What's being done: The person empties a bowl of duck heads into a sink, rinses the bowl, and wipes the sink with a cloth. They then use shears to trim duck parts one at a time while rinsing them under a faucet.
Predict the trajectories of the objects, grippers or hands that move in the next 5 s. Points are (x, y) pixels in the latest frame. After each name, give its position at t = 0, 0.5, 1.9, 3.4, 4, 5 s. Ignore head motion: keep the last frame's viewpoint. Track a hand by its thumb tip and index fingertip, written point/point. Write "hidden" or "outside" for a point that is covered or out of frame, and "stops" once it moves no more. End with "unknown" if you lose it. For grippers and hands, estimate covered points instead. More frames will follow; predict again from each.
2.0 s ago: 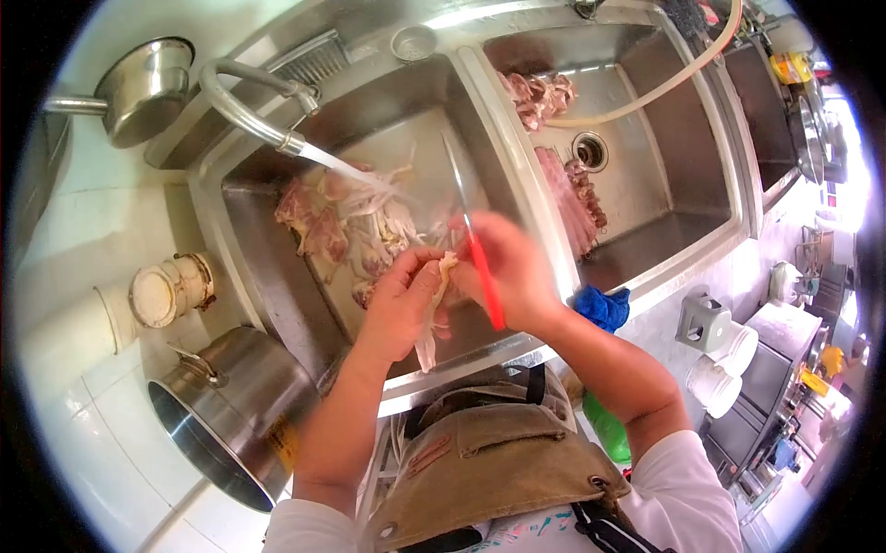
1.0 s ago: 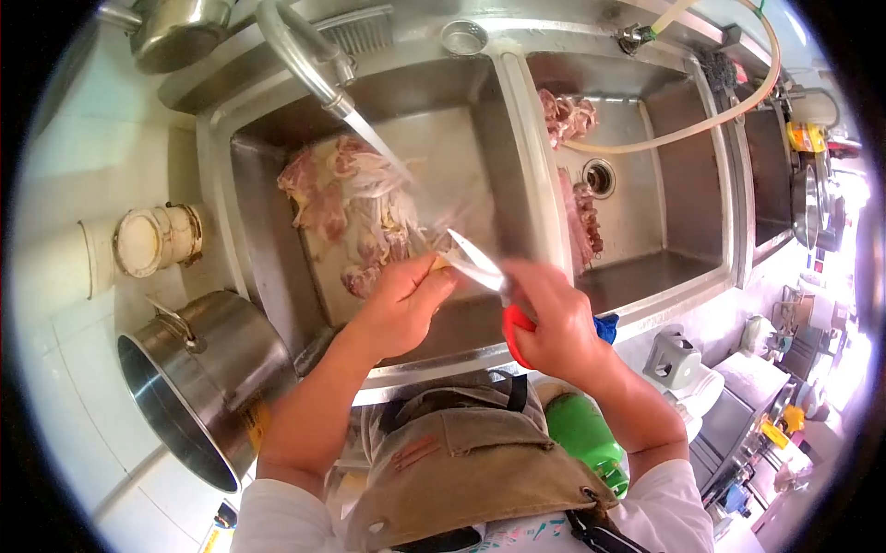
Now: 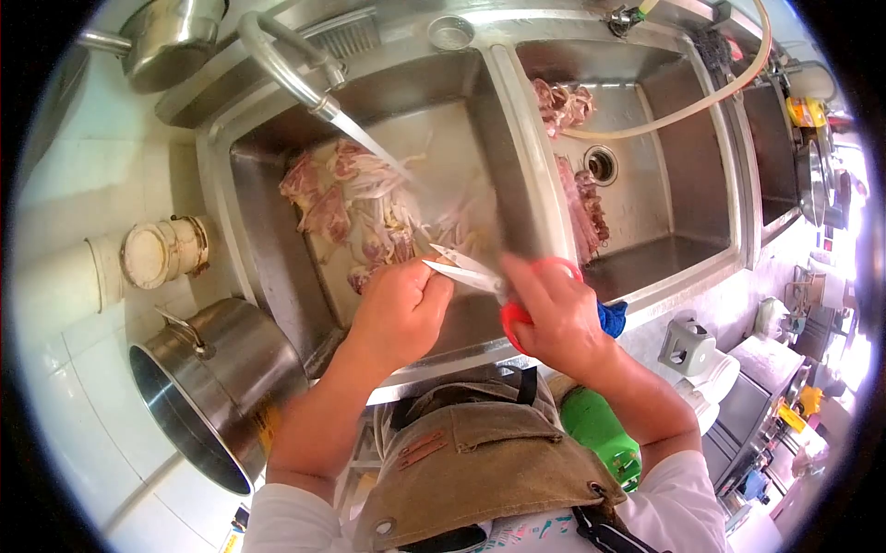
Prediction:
red-handled shears: (501, 288) (509, 284) (499, 289) (492, 278) (451, 229) (471, 235)
long pale duck part: (440, 263) (439, 268) (435, 264) (414, 296) (388, 254) (403, 246)
left hand: (444, 276)/(441, 282) (441, 278)/(448, 276) (440, 279)/(461, 272) (430, 270)/(443, 293) (427, 203)/(432, 202) (414, 208)/(417, 208)
right hand: (517, 308)/(513, 261) (516, 315)/(513, 266) (518, 313)/(511, 259) (510, 301)/(503, 246) (451, 237)/(453, 238) (467, 241)/(467, 236)

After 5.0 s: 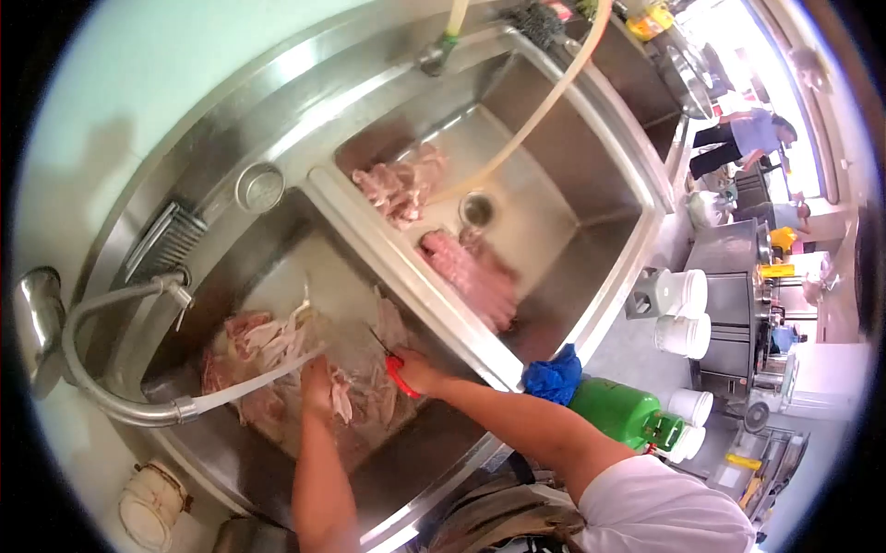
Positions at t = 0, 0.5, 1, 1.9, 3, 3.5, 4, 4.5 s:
red-handled shears: (392, 362) (388, 376) (394, 408) (409, 378) (580, 333) (476, 385) (462, 403) (477, 388)
long pale duck part: (339, 393) (345, 417) (339, 422) (360, 427) (548, 208) stops
left hand: (328, 361)/(330, 357) (342, 394)/(348, 370) (333, 403)/(349, 376) (365, 398)/(373, 385) (352, 386)/(342, 380) (362, 397)/(352, 394) (379, 364)/(374, 361) (352, 304)/(342, 309)
right hand: (391, 371)/(389, 365) (400, 391)/(395, 379) (408, 417)/(385, 402) (427, 390)/(417, 370) (575, 351)/(556, 327) (471, 413)/(455, 383) (454, 428)/(444, 400) (470, 412)/(462, 388)

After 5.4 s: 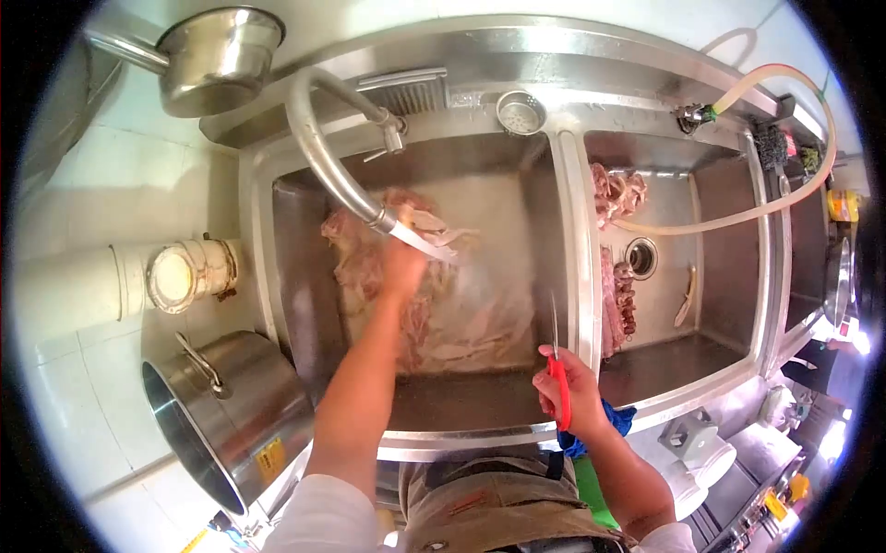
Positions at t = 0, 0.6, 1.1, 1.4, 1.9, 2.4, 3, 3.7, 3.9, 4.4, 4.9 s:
red-handled shears: (556, 362) (561, 371) (560, 384) (542, 363) (544, 376) (533, 378) (530, 321) (491, 300) (486, 314) (506, 343) (539, 368)
long pale duck part: (406, 217) (383, 133) (466, 323) (486, 349) (479, 383) (480, 369) (455, 336) (432, 316) (431, 318) (461, 359) (491, 350)
metal faucet lever: (377, 155) (387, 140) (395, 141) stops
left hand: (418, 232)/(422, 237) (406, 136)/(386, 149) (477, 297)/(482, 290) (499, 340)/(504, 325) (494, 358)/(501, 353) (491, 365)/(499, 353) (469, 308)/(474, 305) (453, 274)/(448, 277) (450, 289)/(454, 289) (475, 325)/(480, 327) (500, 351)/(502, 344)
right hand: (538, 381)/(544, 352) (543, 385)/(547, 358) (544, 389)/(546, 350) (546, 382)/(534, 346) (539, 403)/(538, 388) (541, 404)/(531, 383) (527, 329)/(527, 315) (496, 294)/(508, 287) (483, 319)/(485, 307) (507, 363)/(501, 331) (538, 390)/(556, 346)

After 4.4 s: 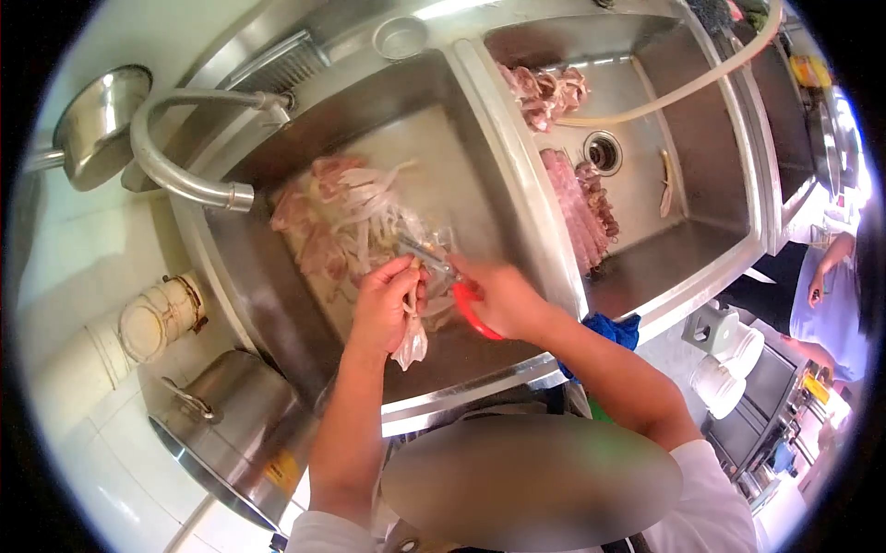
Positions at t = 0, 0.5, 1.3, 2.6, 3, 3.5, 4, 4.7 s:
red-handled shears: (457, 281) (491, 299) (513, 313) (523, 323) (518, 323) (520, 321) (508, 335) (494, 343)
long pale duck part: (413, 312) (427, 294) (434, 285) (459, 363) (455, 375) (451, 359) (445, 366) (423, 336)
left hand: (415, 272)/(422, 272) (436, 293)/(439, 283) (426, 297)/(420, 278) (461, 308)/(468, 308) (446, 312)/(458, 314) (444, 317)/(456, 320) (448, 327)/(456, 317) (434, 329)/(438, 319)
right hand: (464, 302)/(446, 269) (501, 324)/(501, 269) (528, 329)/(526, 283) (530, 347)/(533, 296) (526, 344)/(531, 295) (517, 354)/(517, 293) (526, 353)/(524, 300) (504, 362)/(490, 319)

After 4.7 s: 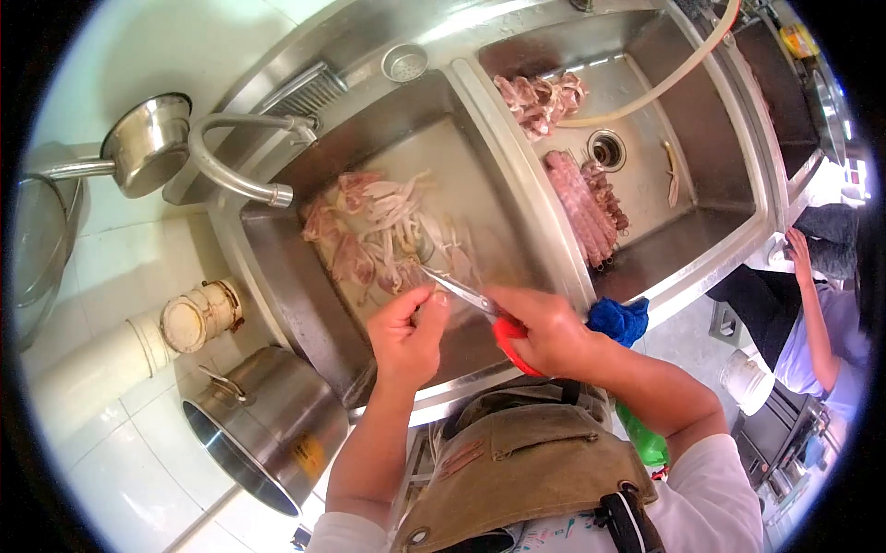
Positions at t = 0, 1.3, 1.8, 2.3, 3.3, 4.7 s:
long pale duck part: (431, 304) (415, 317) (415, 316) (414, 315) (430, 322) (445, 339)
left hand: (439, 297)/(443, 289) (434, 303)/(436, 297) (432, 306)/(431, 301) (424, 305)/(422, 300) (424, 297)/(435, 290) (417, 278)/(430, 278)
right hand: (505, 330)/(487, 289) (498, 333)/(488, 287) (499, 334)/(482, 288) (497, 339)/(484, 299) (503, 326)/(491, 277) (507, 319)/(498, 269)

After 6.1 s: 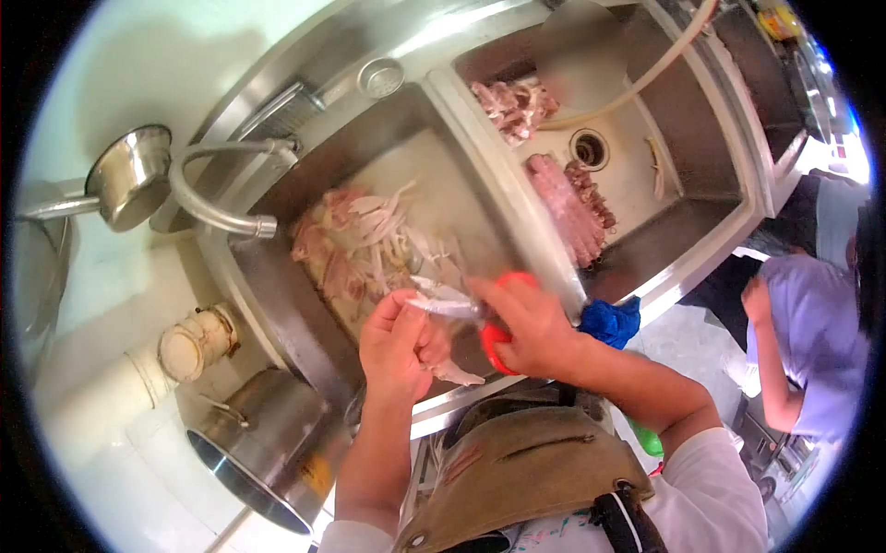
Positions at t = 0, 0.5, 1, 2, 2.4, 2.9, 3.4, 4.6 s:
red-handled shears: (479, 312) hidden hidden (504, 340) (506, 320) (489, 334) (500, 312) (692, 282)
long pale duck part: (435, 353) hidden hidden (454, 390) (444, 380) (439, 375) (439, 273) (655, 169)

